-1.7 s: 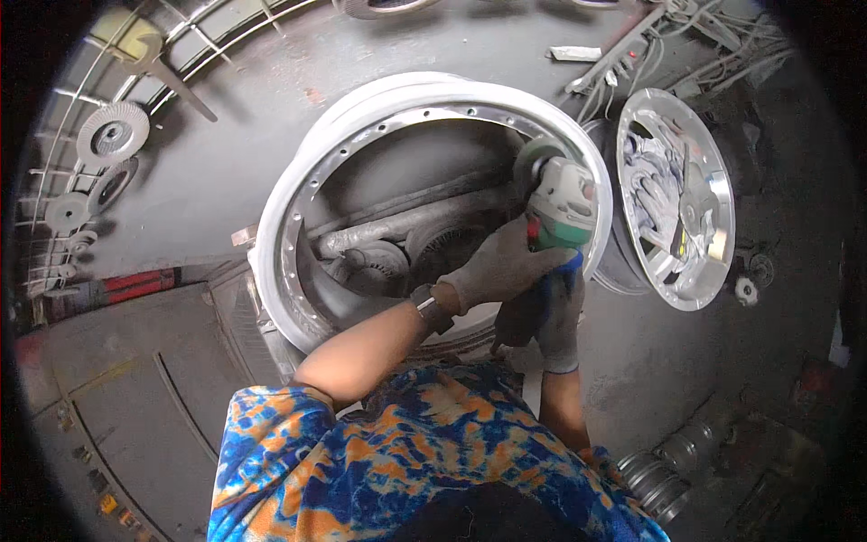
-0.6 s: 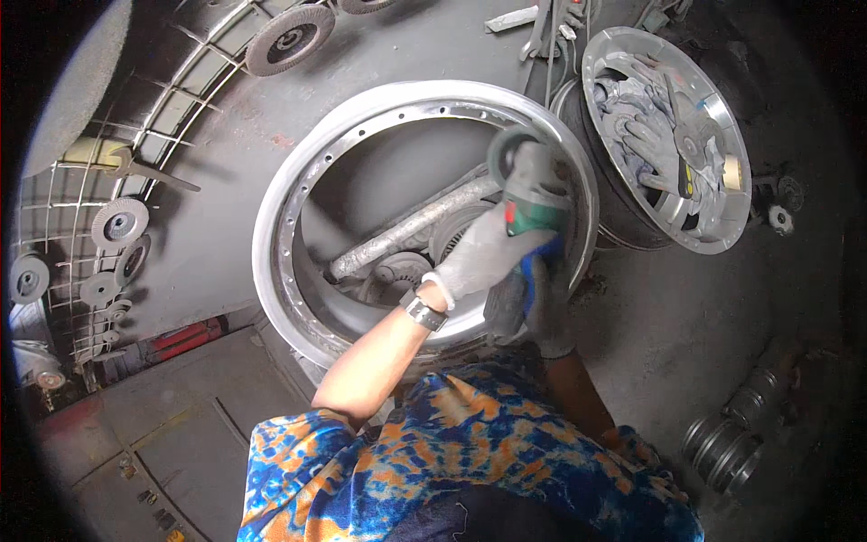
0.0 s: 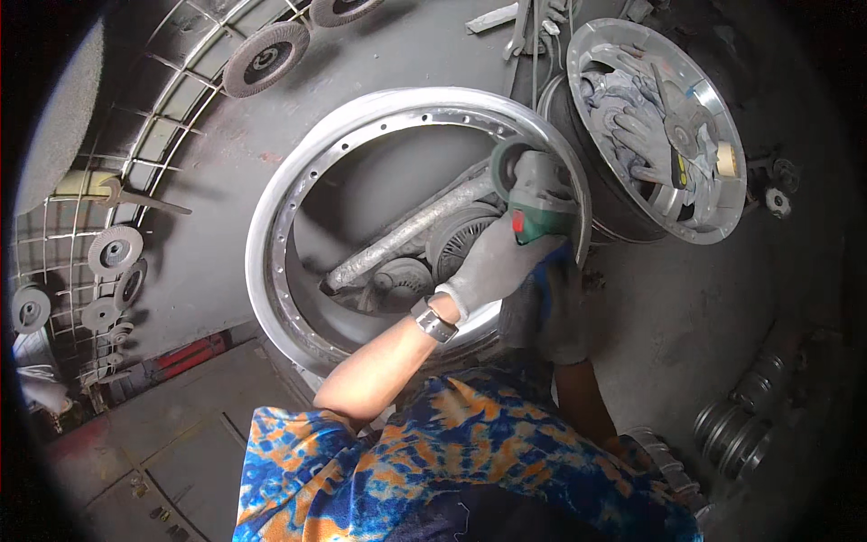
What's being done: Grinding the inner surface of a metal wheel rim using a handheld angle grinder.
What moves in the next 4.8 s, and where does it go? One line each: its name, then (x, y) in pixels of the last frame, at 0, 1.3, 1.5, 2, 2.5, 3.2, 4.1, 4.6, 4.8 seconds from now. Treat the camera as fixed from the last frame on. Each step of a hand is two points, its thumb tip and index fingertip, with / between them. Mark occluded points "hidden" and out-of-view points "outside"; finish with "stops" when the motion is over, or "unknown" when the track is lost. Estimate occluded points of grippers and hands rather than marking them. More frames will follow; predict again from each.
green angle grinder: (539, 226) (570, 273) (548, 281) (452, 312) (432, 300) (379, 258) (374, 348) (368, 348) (412, 363)
silver wheel rim with bolt holes: (417, 233) (417, 233) (417, 233) (417, 233) (417, 233) (432, 228) (435, 227) (428, 228) (428, 226)
left hand: (553, 243)/(551, 228) (573, 303)/(549, 280) (536, 350)/(519, 296) (481, 387)/(460, 361) (471, 384)/(447, 364) (293, 364)/(296, 336) (298, 358)/(306, 326) (286, 366)/(299, 336) (283, 367)/(296, 332)
right hand: (526, 285)/(551, 240) (574, 310)/(563, 281) (546, 318)/(528, 280) (444, 318)/(426, 307) (420, 314)/(420, 305) (355, 238)/(357, 240) (361, 361)/(362, 335) (356, 359)/(359, 342) (403, 380)/(400, 356)

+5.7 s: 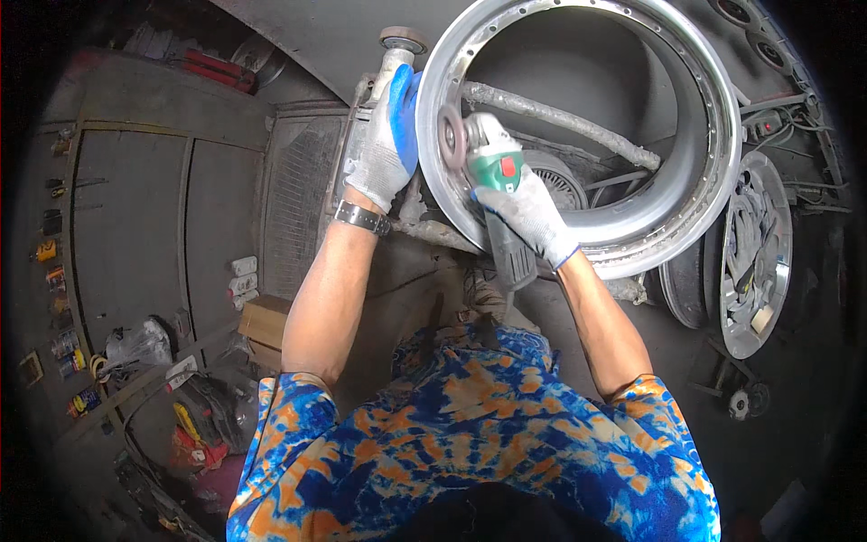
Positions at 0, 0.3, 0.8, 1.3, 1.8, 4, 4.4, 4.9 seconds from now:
green angle grinder: (497, 179) (502, 129) (498, 161) (493, 148) (494, 169) (546, 240) (498, 170) (530, 228)
left hand: (398, 74)/(432, 67) (403, 72)/(435, 66) (420, 87)/(434, 78) (417, 83)/(419, 81) (417, 81)/(418, 84) (427, 79)/(428, 81) stops
right hand: (481, 196)/(492, 170) (485, 126)/(487, 120) (480, 174)/(486, 150) (479, 149)/(483, 141) (478, 183)/(481, 163) (534, 258)/(551, 227) (482, 179)/(485, 180) (518, 244)/(532, 216)

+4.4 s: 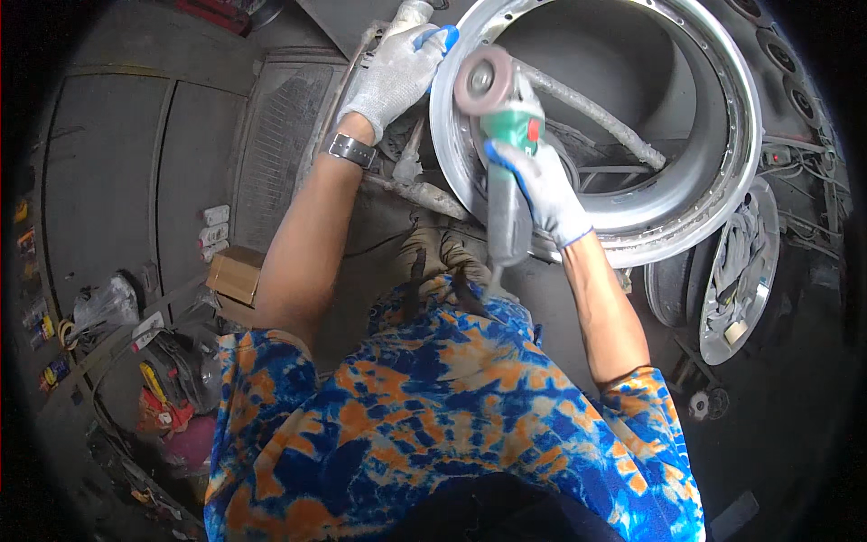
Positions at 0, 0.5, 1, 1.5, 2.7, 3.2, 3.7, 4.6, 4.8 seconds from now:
green angle grinder: (509, 141) (529, 204) (532, 89) (520, 187) (513, 122) (516, 199) (566, 239) (531, 105) (509, 138)
left hand: (450, 34)/(444, 36) (448, 38)/(443, 33) (442, 52)/(442, 46) (439, 70)/(440, 50) outside outside outside (448, 11)/(478, 8) outside/(481, 14)
right hand: (492, 149)/(492, 149) (516, 219)/(531, 192) (522, 82)/(508, 86) (502, 208)/(516, 172) (494, 127)/(495, 118) (500, 217)/(509, 192) (552, 246)/(556, 229) (516, 104)/(504, 106) (492, 142)/(493, 137)

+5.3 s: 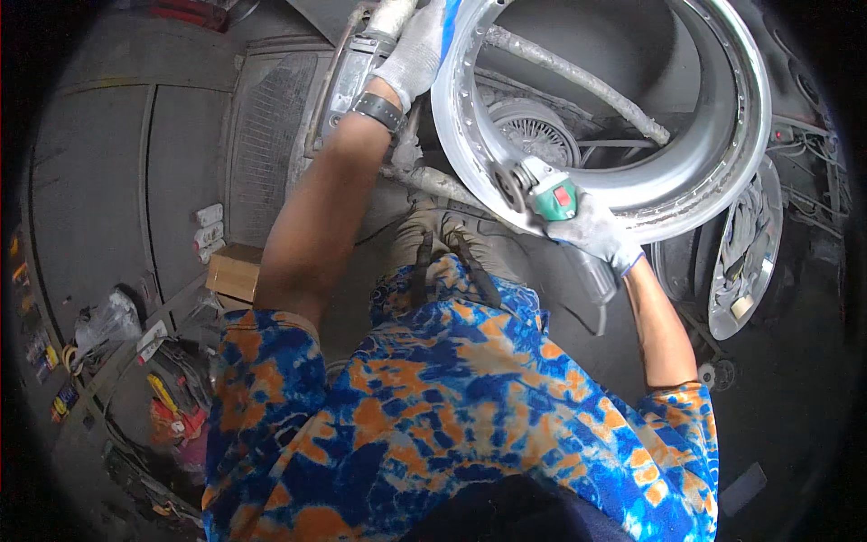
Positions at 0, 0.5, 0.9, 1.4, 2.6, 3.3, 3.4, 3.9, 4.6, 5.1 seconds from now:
green angle grinder: (557, 205) (531, 172) (527, 164) (524, 162) (518, 150) (525, 165) (530, 180) (542, 66) (520, 94) (523, 165)
left hand: outside/(486, 0) outside/(487, 2) outside outside outside (460, 8)/outside (458, 13)/outside (458, 2)/outside outside outside
right hand: (549, 226)/(556, 205) (517, 189)/(522, 163) (510, 188)/(513, 164) (510, 184)/(515, 161) (500, 165)/(508, 135) (506, 183)/(508, 155) (517, 201)/(520, 173) (529, 60)/(513, 67) (498, 100)/(494, 91) (514, 191)/(521, 175)

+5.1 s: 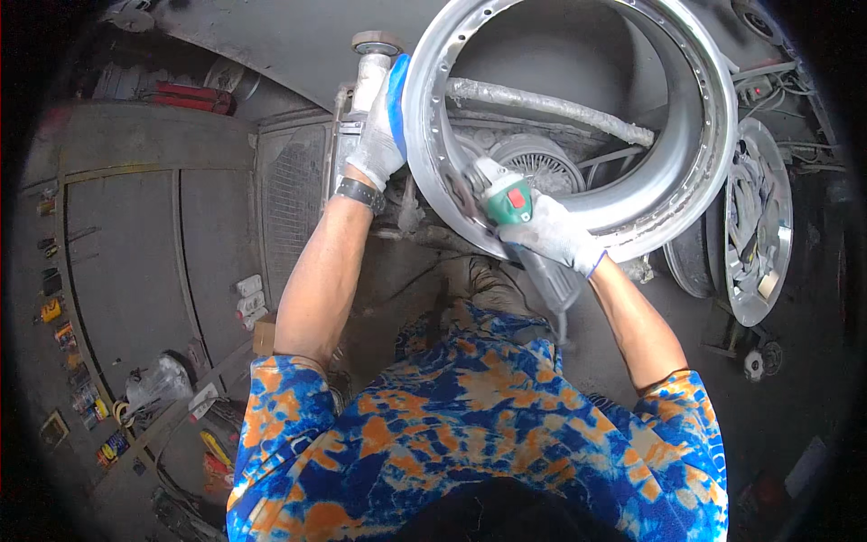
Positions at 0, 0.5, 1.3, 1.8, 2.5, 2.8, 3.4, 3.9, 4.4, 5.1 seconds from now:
green angle grinder: (511, 207) (494, 111) (499, 194) (567, 246) (587, 213) (521, 179) (508, 189) (519, 204) (518, 204) (515, 189)
left hand: (405, 74)/(425, 62) (412, 77)/(434, 67) (412, 73)/(441, 61) outside (415, 178)/(422, 182) (377, 98)/(406, 90) (413, 53)/(449, 64) (407, 59)/(437, 66) (405, 56)/(444, 60) (408, 61)/(436, 66)
right hand: (506, 234)/(513, 216) (488, 107)/(477, 116) (482, 207)/(480, 176) (554, 270)/(555, 246) (578, 222)/(572, 214) (507, 195)/(507, 181) (497, 205)/(503, 196) (512, 234)/(514, 217) (510, 227)/(515, 215) (511, 207)/(516, 202)

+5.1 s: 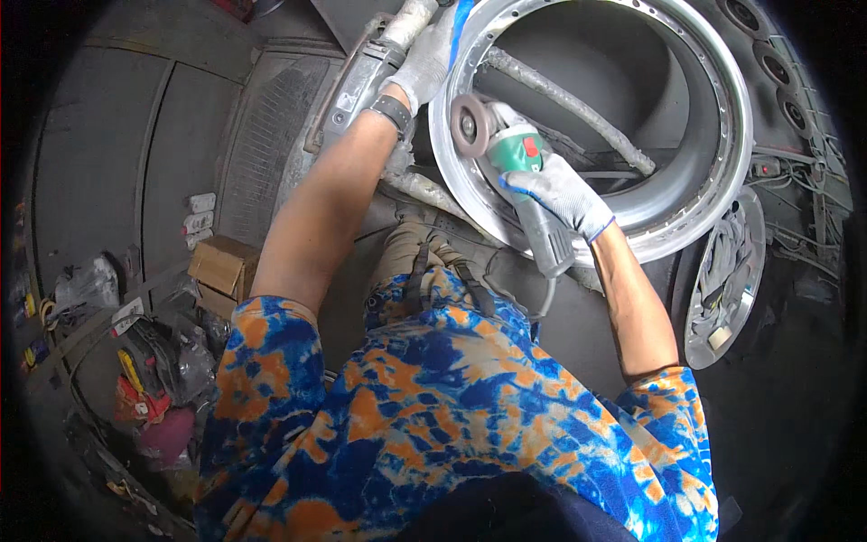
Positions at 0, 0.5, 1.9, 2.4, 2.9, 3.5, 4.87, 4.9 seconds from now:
green angle grinder: (519, 161) (544, 211) (509, 160) (505, 149) (507, 178) (518, 101) (498, 158) (500, 168)
left hand: (465, 7)/(488, 22) (465, 5)/(489, 23) (454, 17)/(467, 8) (456, 8)/(484, 15) (448, 11)/(474, 15) (458, 8)/(484, 15) (449, 14)/(473, 18) (452, 15)/(474, 20)
right hand: (511, 176)/(513, 176) (543, 233)/(545, 217) (494, 183)/(496, 177) (488, 160)/(486, 159) (491, 195)/(496, 184) (502, 106)/(492, 110) (483, 169)/(484, 159) (484, 180)/(487, 170)

